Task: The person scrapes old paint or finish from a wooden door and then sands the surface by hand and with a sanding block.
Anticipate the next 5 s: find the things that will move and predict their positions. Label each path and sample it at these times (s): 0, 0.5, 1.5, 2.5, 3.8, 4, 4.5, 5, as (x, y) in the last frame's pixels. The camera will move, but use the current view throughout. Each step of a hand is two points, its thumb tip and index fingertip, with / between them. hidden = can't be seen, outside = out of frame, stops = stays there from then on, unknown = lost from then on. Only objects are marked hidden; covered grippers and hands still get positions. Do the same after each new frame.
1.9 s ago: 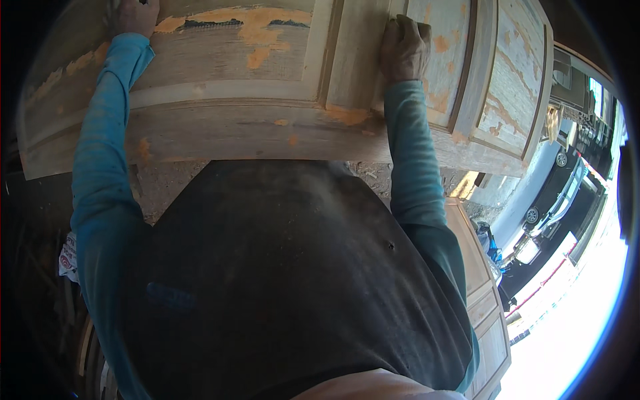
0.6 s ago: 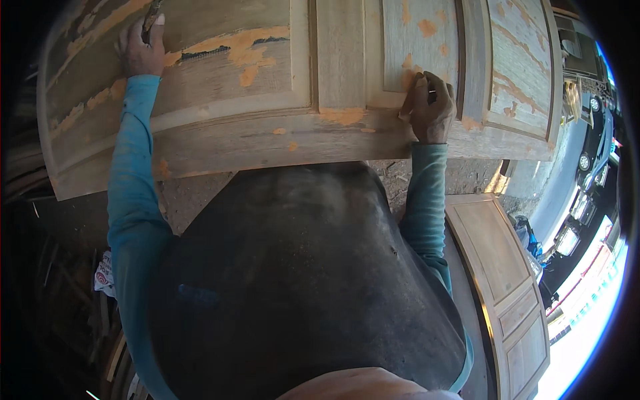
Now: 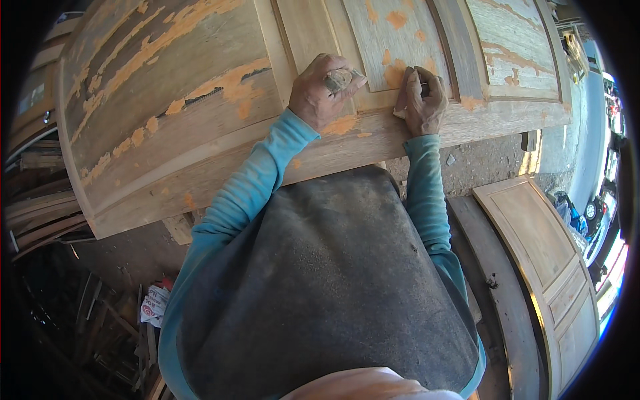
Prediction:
putty knife scraper with wooden handle: (343, 80) (362, 82) (324, 80) (348, 71) (140, 62) (126, 65) (137, 47) (128, 60)
reddish-brown sanding block: (411, 92) (409, 90) (404, 88) (404, 89) (362, 25) (355, 16) (361, 40) outside
left hand: (359, 79)/(348, 68) (376, 80)/(363, 72) (345, 79)/(335, 68) (366, 82)/(359, 75) (121, 61)/(131, 60) (131, 54)/(141, 58) (132, 40)/(134, 48) (123, 55)/(130, 61)
right hand: (413, 75)/(416, 69) (408, 76)/(413, 69) (402, 81)/(410, 68) (402, 83)/(411, 70) outside (343, 19)/(342, 10) (347, 38)/(348, 28) outside

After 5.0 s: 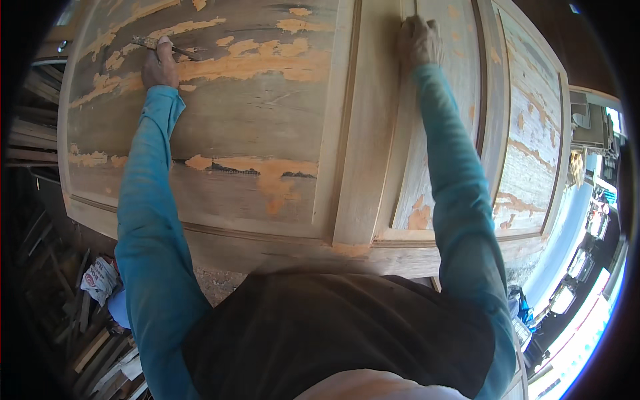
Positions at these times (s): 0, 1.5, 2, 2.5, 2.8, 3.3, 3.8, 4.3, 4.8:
putty knife scraper with wooden handle: (166, 48) (169, 43) hidden hidden hidden hidden hidden (173, 40) (175, 37)
reddish-brown sanding block: (418, 30) (423, 84) (420, 117) (412, 154) (396, 212) (414, 159) (415, 152) (415, 145) (415, 139)
left hand: (163, 40)/(167, 48) (163, 35)/(170, 40) (170, 35)/(176, 39) (175, 27)/(180, 30) (177, 28)/(181, 31) (172, 25)/(178, 29) (165, 37)/(168, 31) (170, 31)/(177, 39) (173, 33)/(175, 42)
right hand: (407, 23)/(408, 22) (410, 79)/(415, 71) (408, 107)/(413, 102) (402, 145)/(409, 137) (389, 197)/(394, 192) (406, 149)/(410, 144) outside/(431, 3) (421, 7)/(425, 9) (408, 126)/(413, 119)

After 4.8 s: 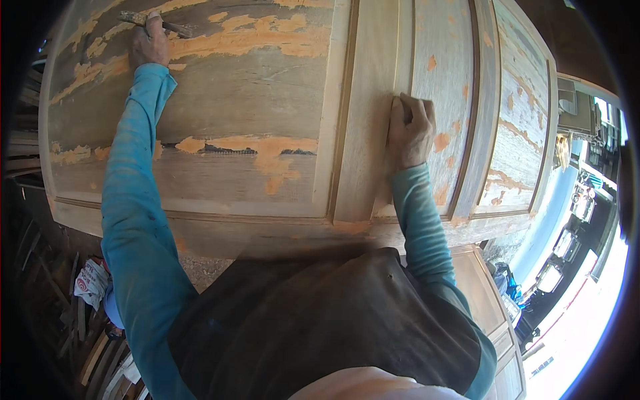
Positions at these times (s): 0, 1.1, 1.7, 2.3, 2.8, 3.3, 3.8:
reddish-brown sanding block: (406, 112) hidden hidden (394, 190) (402, 139) (413, 36) outside
left hand: (153, 19)/(155, 29) (146, 20)/(151, 25) (162, 3)/(163, 12) (155, 12)/(156, 20) (155, 10)/(156, 19) (155, 17)/(152, 27) (148, 21)/(153, 27)
right hand: (399, 99)/(403, 93) outside (405, 48)/(411, 45) (389, 175)/(392, 165) (394, 130)/(397, 122) (403, 30)/(407, 24) outside

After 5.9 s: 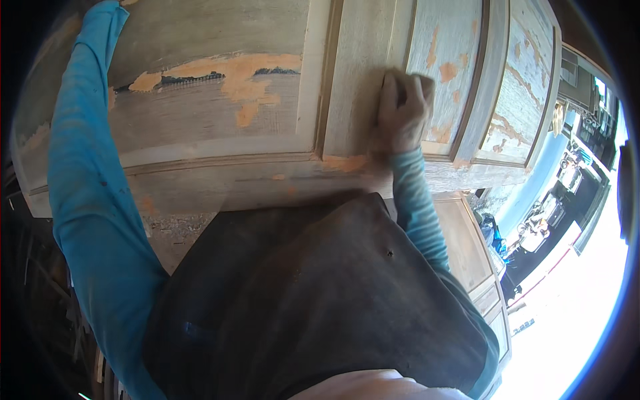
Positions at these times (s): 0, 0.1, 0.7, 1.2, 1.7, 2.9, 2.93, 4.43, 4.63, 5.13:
reddish-brown sanding block: (402, 92) (396, 114) (422, 97) (406, 145) (400, 120) (377, 169) (376, 169) (380, 182) (359, 176) (374, 182)
right hand: (389, 79)/(393, 74) (384, 100)/(388, 95) (412, 95)/(411, 79) (407, 154)/(395, 149) (389, 110)/(393, 96) (398, 142)/(374, 125) (401, 144)/(375, 125) (398, 211)/(384, 162) (357, 180)/(375, 163) (362, 188)/(393, 175)

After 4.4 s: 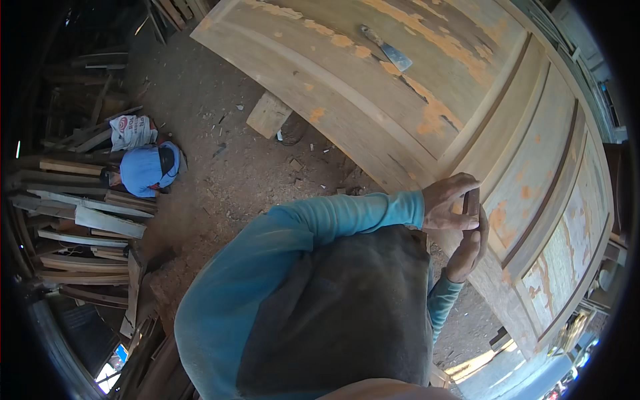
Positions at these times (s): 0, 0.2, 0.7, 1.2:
reddish-brown sanding block: (471, 207) (460, 198) (474, 190) (496, 197)
left hand: (467, 222)/(474, 179) (466, 203)/(467, 178) (467, 222)/(473, 146) (466, 191)/(462, 145)
right hand: (477, 226)/(476, 199) (456, 201)/(476, 186) (460, 202)/(484, 196) (495, 193)/(513, 188)

